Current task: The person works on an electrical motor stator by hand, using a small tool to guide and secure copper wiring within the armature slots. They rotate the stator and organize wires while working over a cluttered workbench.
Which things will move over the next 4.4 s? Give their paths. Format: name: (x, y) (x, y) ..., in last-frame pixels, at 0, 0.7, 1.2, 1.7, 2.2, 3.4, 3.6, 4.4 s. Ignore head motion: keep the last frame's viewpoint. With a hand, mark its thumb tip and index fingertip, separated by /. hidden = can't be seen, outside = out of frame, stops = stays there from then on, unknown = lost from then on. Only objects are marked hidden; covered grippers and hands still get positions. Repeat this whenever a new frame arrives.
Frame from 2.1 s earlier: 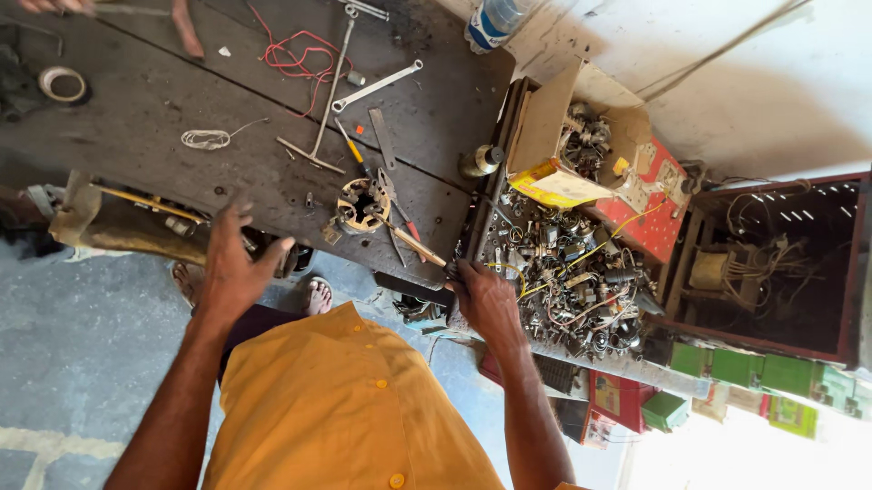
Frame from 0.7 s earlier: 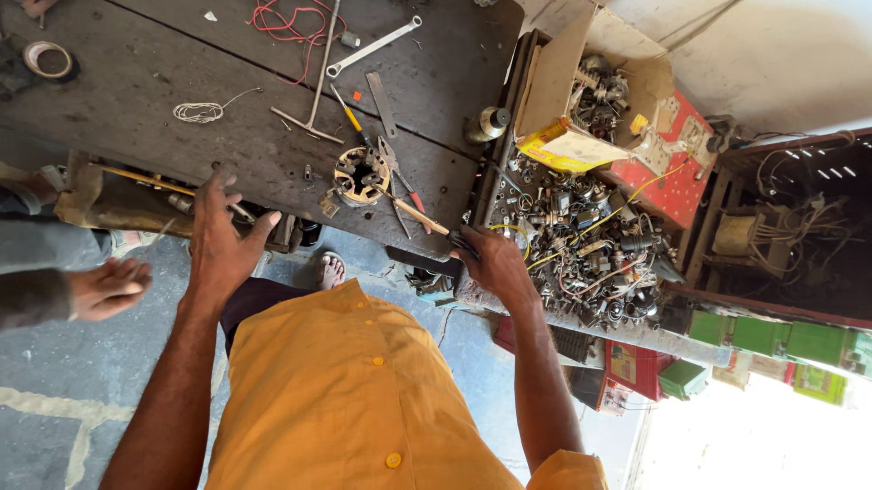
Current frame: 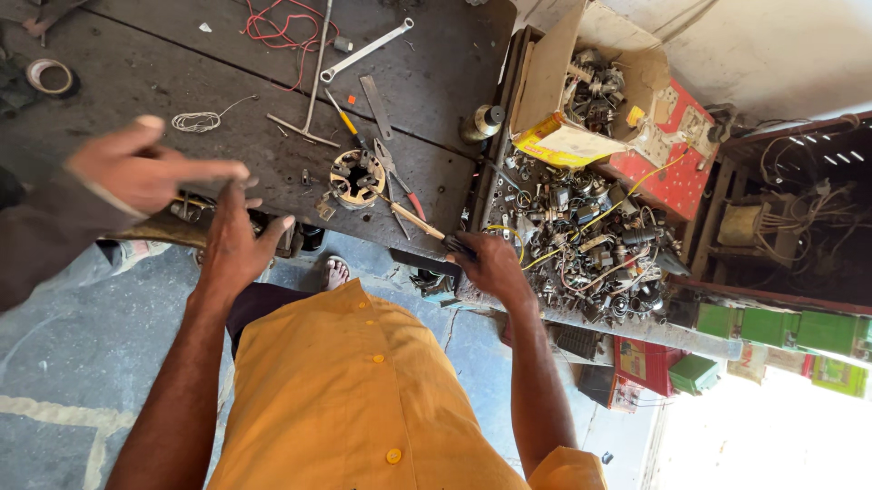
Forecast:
soldering iron with yellow cord: (436, 234) (424, 232) (431, 236) (434, 241) (429, 239) (423, 254) (427, 267) (409, 308)
round motor stator: (357, 178) (357, 178) (357, 178) (357, 178) (357, 178) (371, 177) (370, 177) (401, 176)
left hand: (289, 223)/(245, 164) (279, 239)/(235, 182) (280, 242)/(237, 186) (267, 252)/(221, 197) (338, 233)/(300, 148) (354, 189)/(395, 133) (352, 190)/(393, 146) (401, 220)/(432, 213)
right hand: (450, 257)/(455, 238) (426, 257)/(434, 245) (437, 265)/(450, 256) (442, 266)/(455, 252) (439, 267)/(450, 251) (429, 279)/(440, 263) (429, 291)/(439, 278) (410, 327)/(417, 321)

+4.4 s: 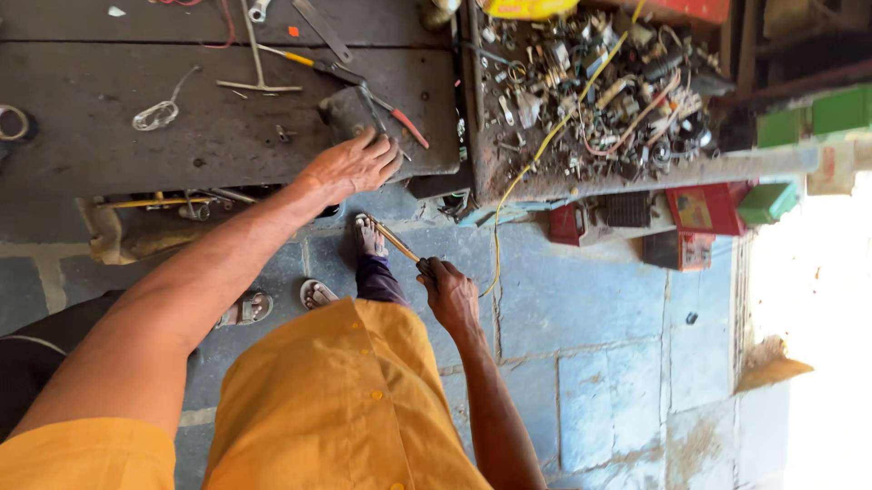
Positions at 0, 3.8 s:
soldering iron with yellow cord: (411, 256) (406, 195)
right hand: (419, 275)/(426, 267) (416, 222)/(428, 209)

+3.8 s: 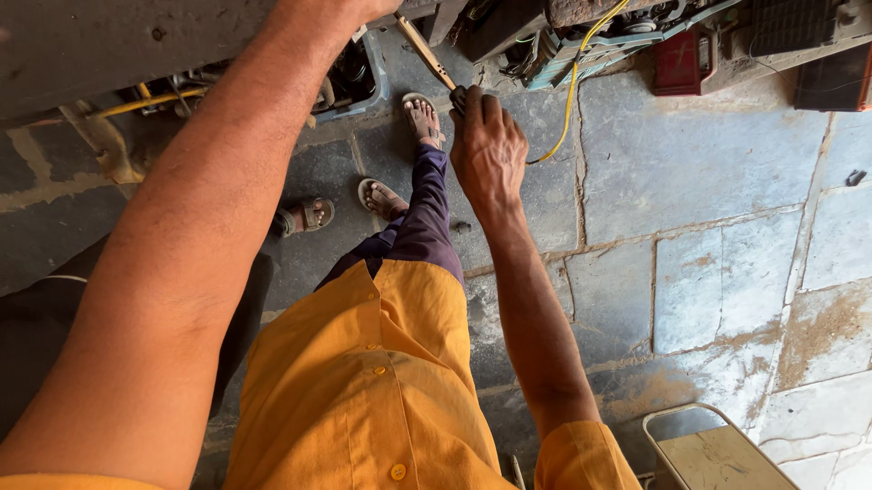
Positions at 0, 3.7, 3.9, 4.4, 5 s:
soldering iron with yellow cord: (444, 76) (455, 70) (455, 69) (476, 118) (476, 109)
right hand: (459, 115)/(476, 95) (465, 99)/(482, 82) (467, 104)/(482, 88) (484, 146)/(499, 141) (481, 149)/(498, 130)

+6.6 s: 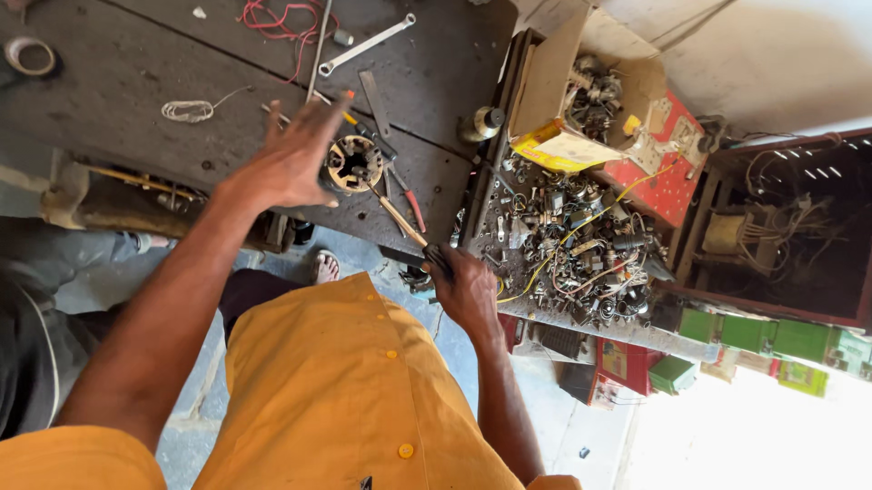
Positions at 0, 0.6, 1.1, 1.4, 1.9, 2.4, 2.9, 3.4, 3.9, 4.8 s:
coil of silver solder wire: (188, 110) (188, 110) (188, 110) (188, 110) (188, 110) (232, 110) (204, 171) (311, 183) (328, 182) (280, 185)
left hand: (331, 213)/(340, 95) (247, 247)/(180, 188) (302, 214)/(265, 154) (279, 194)/(262, 161) (271, 189)/(270, 171) (229, 120)/(222, 97) (197, 160)/(200, 155) (313, 195)/(307, 181) (332, 191)/(325, 187) (343, 192)/(337, 188)

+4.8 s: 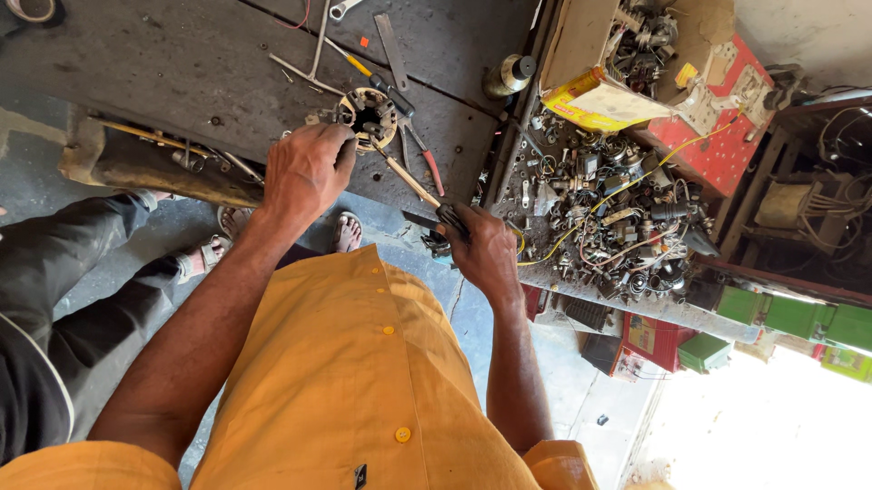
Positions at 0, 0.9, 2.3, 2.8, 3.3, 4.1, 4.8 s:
coil of silver solder wire: (287, 135) (289, 134) (278, 119) (281, 114) hidden hidden hidden
left hand: (352, 144)/(345, 140) (354, 149)/(346, 146) (341, 142)/(340, 132) (341, 148)/(337, 143) (326, 116)/(322, 113) (348, 116)/(350, 90) (351, 116)/(355, 87)

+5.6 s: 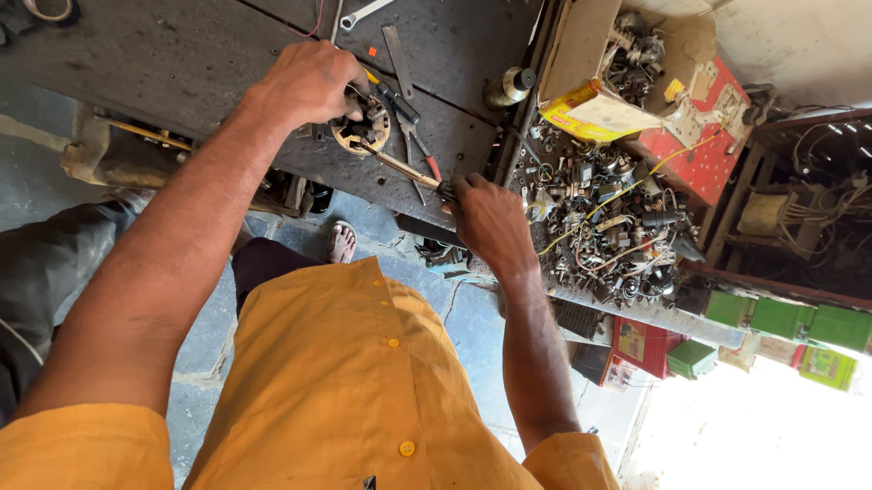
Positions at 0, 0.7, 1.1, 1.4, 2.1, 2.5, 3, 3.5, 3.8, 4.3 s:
soldering iron with yellow cord: (426, 181) (427, 185) (435, 199) (443, 195) (414, 211) (414, 209) (411, 209) (410, 206) (415, 201) (422, 202)
right hand: (443, 204)/(457, 191) (442, 214)/(454, 198) (453, 225)/(463, 213) (450, 223)/(462, 214) (421, 235)/(435, 227) (421, 235)/(434, 228) (417, 237)/(432, 228) (413, 235)/(428, 223) (424, 229)/(435, 214) (434, 232)/(444, 215)

